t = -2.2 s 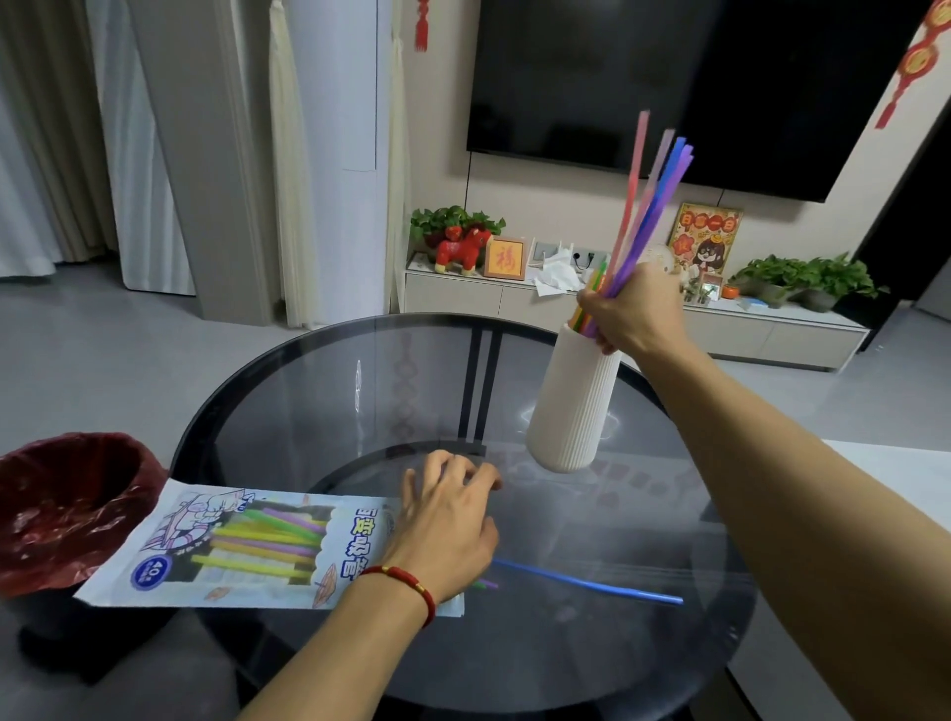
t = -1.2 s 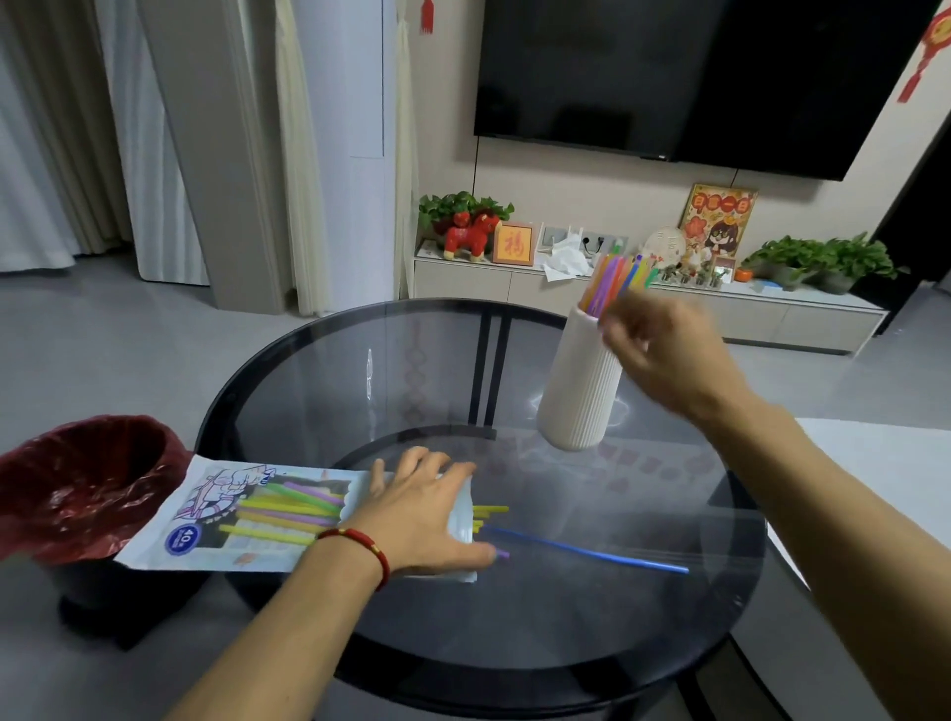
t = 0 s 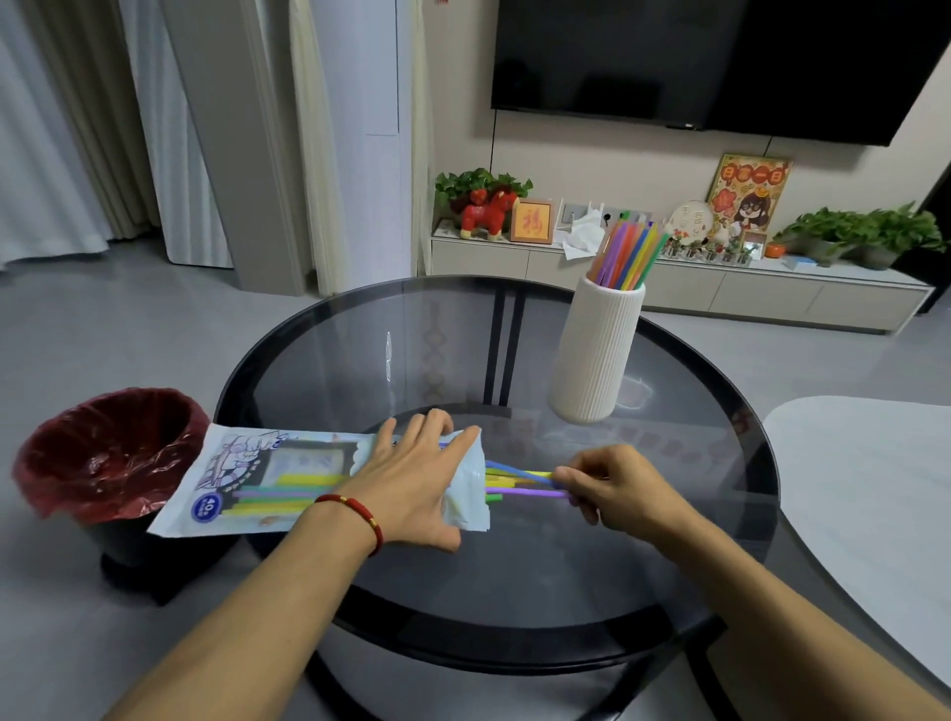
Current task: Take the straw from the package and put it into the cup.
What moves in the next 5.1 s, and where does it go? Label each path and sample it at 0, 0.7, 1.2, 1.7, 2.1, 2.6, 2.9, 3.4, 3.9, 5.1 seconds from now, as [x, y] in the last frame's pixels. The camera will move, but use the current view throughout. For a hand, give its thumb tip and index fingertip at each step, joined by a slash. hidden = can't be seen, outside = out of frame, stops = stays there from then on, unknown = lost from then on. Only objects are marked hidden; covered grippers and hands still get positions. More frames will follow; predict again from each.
plastic straw package: [319, 480] [306, 478] [294, 478] [294, 478] [294, 478] [294, 478] [296, 482] [364, 463] stops
bunch of yellow, purple and blue straws: [523, 482] [546, 469] [584, 393] [575, 346] [564, 364] [587, 375] [624, 399] [647, 392] [737, 327] [606, 264]
left hand: [455, 534]/[474, 426] [502, 527]/[488, 427] [553, 415]/[539, 429] [580, 404]/[601, 420] [565, 417]/[574, 433] [560, 467]/[566, 436] [460, 447]/[475, 429] [562, 460]/[557, 416] [566, 424]/[551, 385] [523, 407]/[513, 389]
right hand: [554, 467]/[566, 498] [603, 453]/[603, 466] [684, 383]/[683, 429] [543, 345]/[522, 372] [525, 319]/[522, 312] [566, 336]/[551, 387] [625, 345]/[614, 399] [631, 353]/[621, 397] [680, 317]/[662, 337] [600, 225]/[607, 212]

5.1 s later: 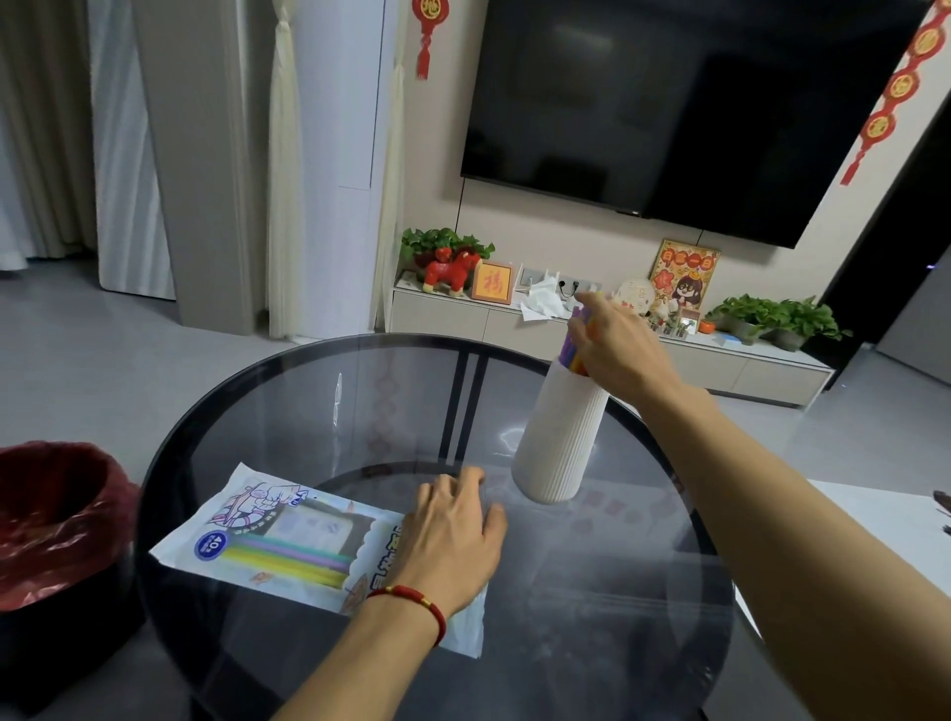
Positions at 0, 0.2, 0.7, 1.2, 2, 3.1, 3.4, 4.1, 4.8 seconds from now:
plastic straw package: [315, 547] [315, 547] [319, 551] [309, 583] [356, 452] [264, 571] [278, 573] [273, 575] [287, 555]
bunch of green, yellow and purple straws: [287, 560] [287, 560] [287, 560] [268, 588] [389, 526] [523, 548] [576, 523] [590, 482] [639, 494]
left hand: [495, 496]/[484, 474] [491, 495]/[479, 468] [491, 583]/[473, 503] [456, 632]/[461, 517] [416, 555]/[514, 473] [493, 583]/[483, 488] [505, 542]/[493, 550] [479, 562]/[462, 523] [556, 549]/[541, 552]
right hand: [575, 318]/[580, 303] [581, 305]/[590, 280] [585, 321]/[597, 291] [515, 528]/[507, 551] [497, 555]/[467, 567] [612, 547]/[598, 534] [640, 514]/[597, 514] [556, 481]/[558, 514] [590, 489]/[576, 510]

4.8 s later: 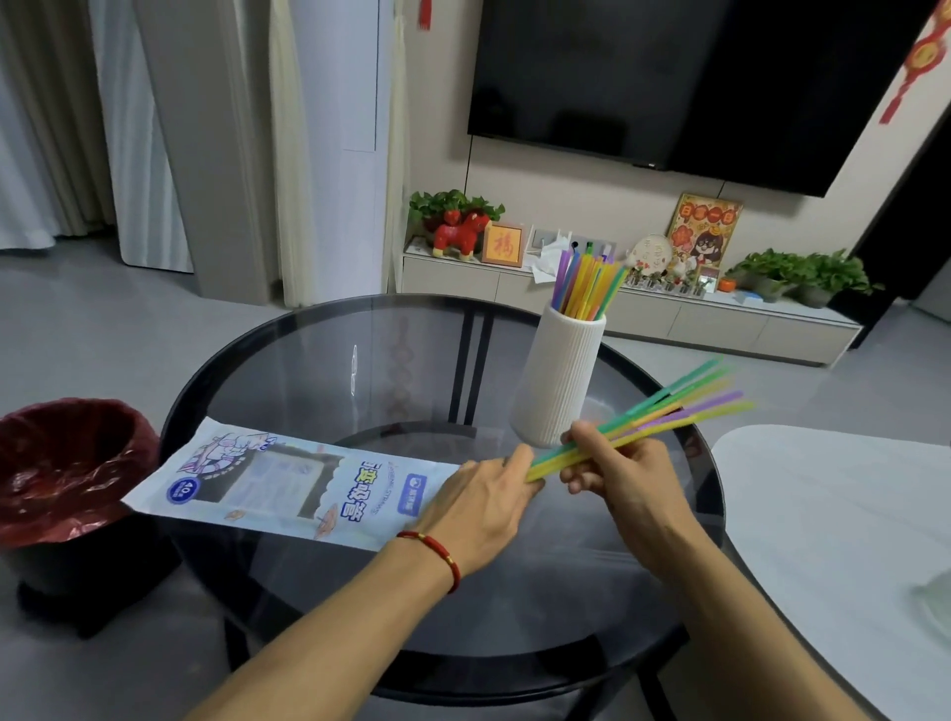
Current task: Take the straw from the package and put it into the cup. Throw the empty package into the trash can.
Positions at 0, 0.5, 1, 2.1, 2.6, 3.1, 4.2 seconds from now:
plastic straw package: [305, 488] [305, 488] [305, 488] [305, 488] [305, 488] [280, 493] [49, 456]
bunch of green, yellow and purple straws: [624, 427] [732, 230] [617, 228] [573, 283] [582, 280] [590, 289] hidden
left hand: [542, 478]/[528, 480] [481, 470]/[486, 439] [478, 474]/[493, 436] [483, 471]/[497, 427] [462, 464]/[469, 423] [340, 526]/[297, 584] [12, 448]/[18, 453]
right hand: [576, 423]/[563, 443] [671, 231]/[650, 258] [574, 258]/[589, 280] [574, 254]/[572, 235] [575, 268]/[577, 247] [404, 477]/[411, 483] [150, 448]/[163, 440]

